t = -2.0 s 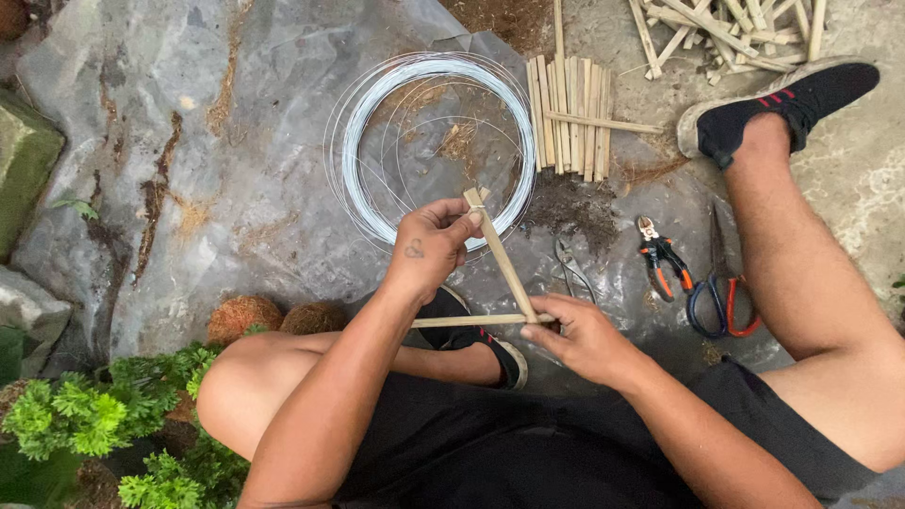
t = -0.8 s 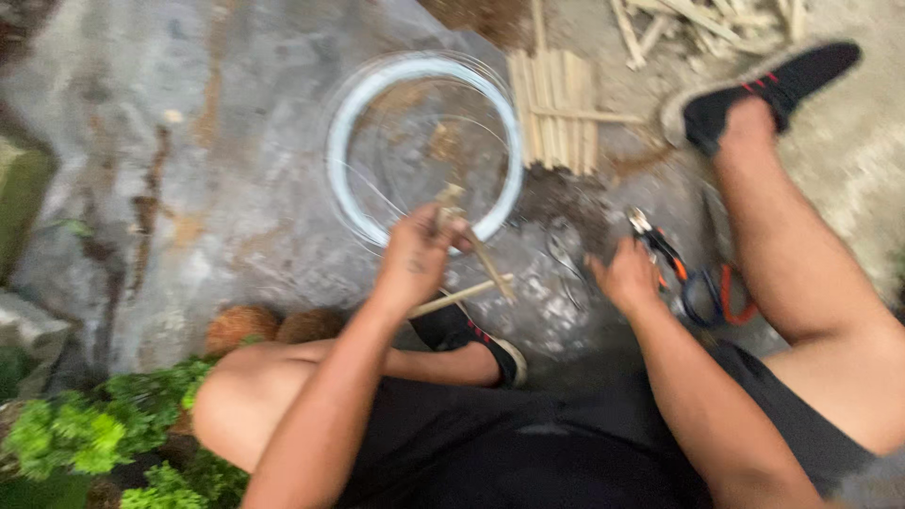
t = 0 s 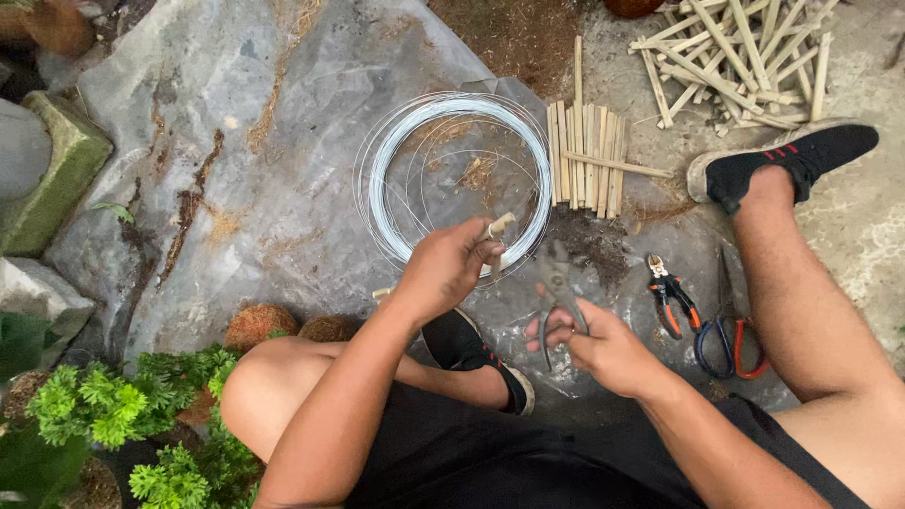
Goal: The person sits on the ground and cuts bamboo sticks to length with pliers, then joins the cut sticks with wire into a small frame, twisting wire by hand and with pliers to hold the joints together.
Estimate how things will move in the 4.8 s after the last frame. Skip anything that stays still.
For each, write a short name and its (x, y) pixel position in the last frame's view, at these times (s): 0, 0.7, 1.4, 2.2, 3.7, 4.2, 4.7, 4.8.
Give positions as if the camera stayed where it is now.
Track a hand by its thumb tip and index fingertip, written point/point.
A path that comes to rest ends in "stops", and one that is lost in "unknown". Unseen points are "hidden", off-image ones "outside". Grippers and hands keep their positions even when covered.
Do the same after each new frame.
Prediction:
triangular bamboo stick frame: (474, 252) (458, 259) (462, 260) (482, 255) (490, 266) (492, 255) (500, 256) (499, 257)
gray metal pliers: (559, 300) (533, 294) (540, 309) (555, 297) (555, 293) (547, 281) (549, 295) (549, 300)
left hand: (498, 249)/(488, 242) (480, 260)/(482, 250) (496, 267)/(496, 241) (502, 259)/(491, 251) (511, 261)/(508, 265) (504, 257)/(501, 260) (501, 263)/(504, 250) (504, 264)/(506, 251)
right hand: (568, 342)/(539, 299) (558, 345)/(528, 279) (545, 337)/(527, 338) (565, 342)/(553, 289) (564, 328)/(559, 269) (565, 317)/(555, 255) (560, 320)/(530, 316) (559, 325)/(530, 312)

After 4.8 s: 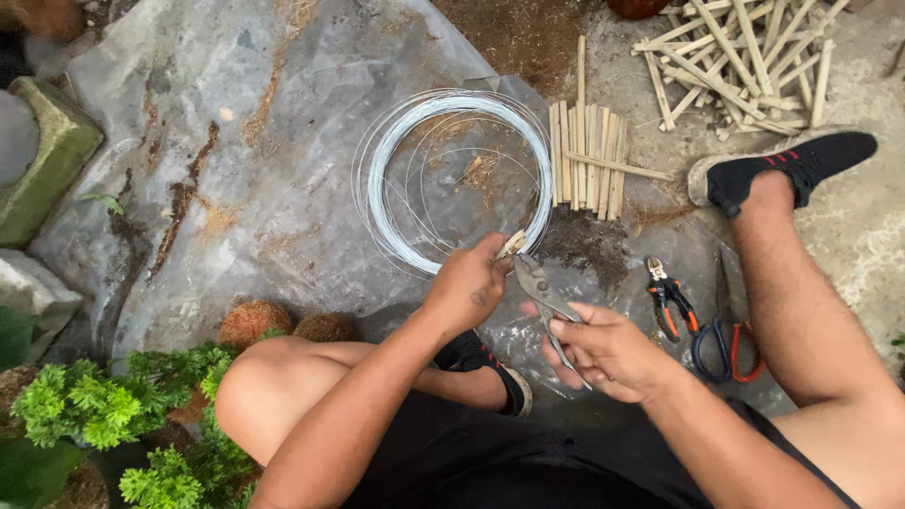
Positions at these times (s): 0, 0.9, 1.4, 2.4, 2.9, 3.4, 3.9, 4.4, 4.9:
triangular bamboo stick frame: (499, 257) (495, 247) (492, 243) (500, 251) (485, 237) (489, 239) (482, 276) (484, 283) (482, 268)
gray metal pliers: (549, 301) (547, 273) (543, 265) (559, 294) (539, 263) (543, 268) (552, 295) (542, 257) (538, 259)
left hand: (504, 264)/(506, 251) (507, 251)/(498, 251) (503, 246)/(496, 244) (512, 257)/(514, 248) (499, 239)/(500, 239) (502, 247)/(501, 243) (505, 250)/(512, 256) (494, 224)/(511, 237) (499, 231)/(510, 238)
right hand: (559, 327)/(530, 313) (570, 312)/(561, 250) (570, 307)/(558, 243) (575, 322)/(543, 315) (567, 306)/(555, 240) (556, 297)/(553, 272) (562, 313)/(538, 317) (569, 297)/(561, 233) (567, 295)/(555, 251)

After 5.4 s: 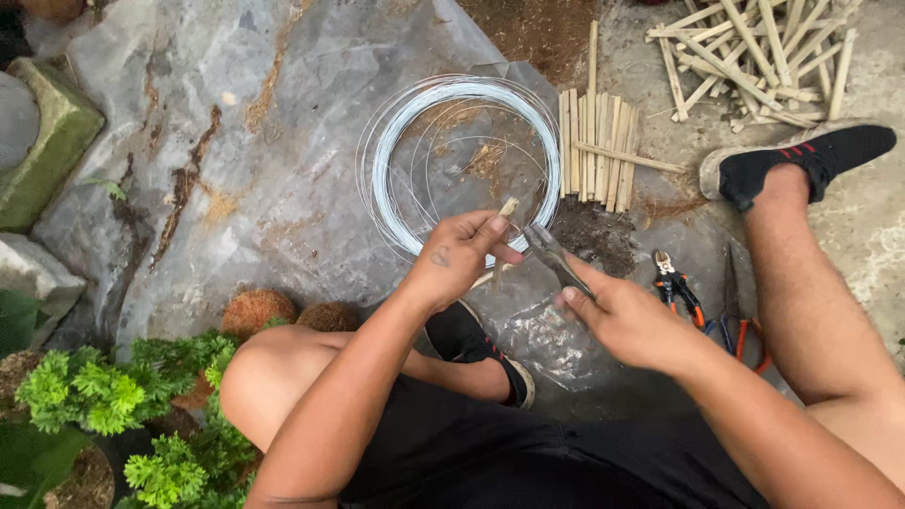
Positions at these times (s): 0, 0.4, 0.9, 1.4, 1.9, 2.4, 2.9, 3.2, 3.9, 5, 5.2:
triangular bamboo stick frame: (491, 259) (489, 262) (487, 261) (484, 269) (490, 255) (479, 244) (488, 277) (487, 251) (490, 179) (495, 186) (496, 191)
gray metal pliers: (557, 262) (547, 250) (557, 255) (543, 249) (545, 259) (583, 286) (593, 316) stops
orange and black cutting pliers: (674, 287) (674, 287) (674, 287) (674, 287) (674, 287) (674, 287) (667, 286) (665, 288) (524, 272) (533, 270) (536, 271)
left hand: (507, 216)/(521, 222) (508, 218)/(521, 225) (504, 218)/(515, 229) (502, 219)/(515, 230) (504, 222)/(513, 226) (485, 212)/(498, 211) (438, 194)/(475, 213) (440, 189)/(473, 190) (490, 228)/(499, 186) (498, 227)/(506, 190) (507, 229)/(511, 195)
right hand: (563, 294)/(549, 260) (570, 288)/(562, 226) (563, 289)/(559, 231) (575, 290)/(559, 228) (557, 291)/(552, 259) (571, 300)/(561, 296) (633, 280)/(671, 272) (642, 292)/(675, 296) (520, 304)/(514, 243) (528, 304)/(518, 284) (527, 300)/(522, 292)

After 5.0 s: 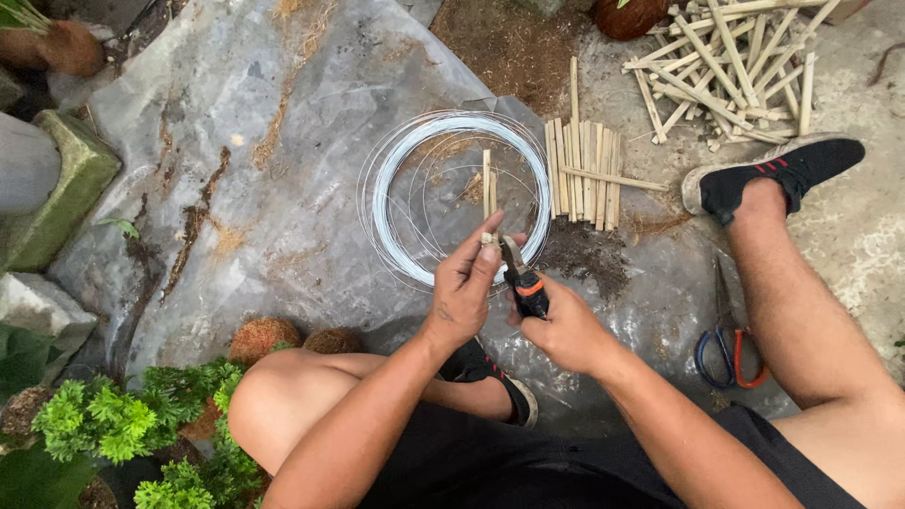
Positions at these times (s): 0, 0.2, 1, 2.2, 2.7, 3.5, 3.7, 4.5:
triangular bamboo stick frame: (488, 209) (489, 214) (486, 266) (502, 334) (504, 347) (498, 345) (496, 346) (491, 343)
orange and black cutting pliers: (526, 286) (530, 287) (532, 278) (580, 304) (587, 284) (580, 289) (599, 275) (610, 279)
left hand: (492, 247)/(499, 213) (502, 249)/(505, 218) (434, 217)/(480, 218) (516, 296)/(517, 286) (522, 291)/(524, 289) (521, 295)/(519, 293) (518, 300)/(515, 297) (521, 295)/(519, 291)
right hand: (526, 321)/(515, 303) (526, 318)/(520, 311) (526, 312)/(545, 265) (568, 336)/(574, 295) (583, 313)/(592, 256) (593, 308)/(593, 265) (591, 296)/(613, 248) (603, 299)/(635, 246)

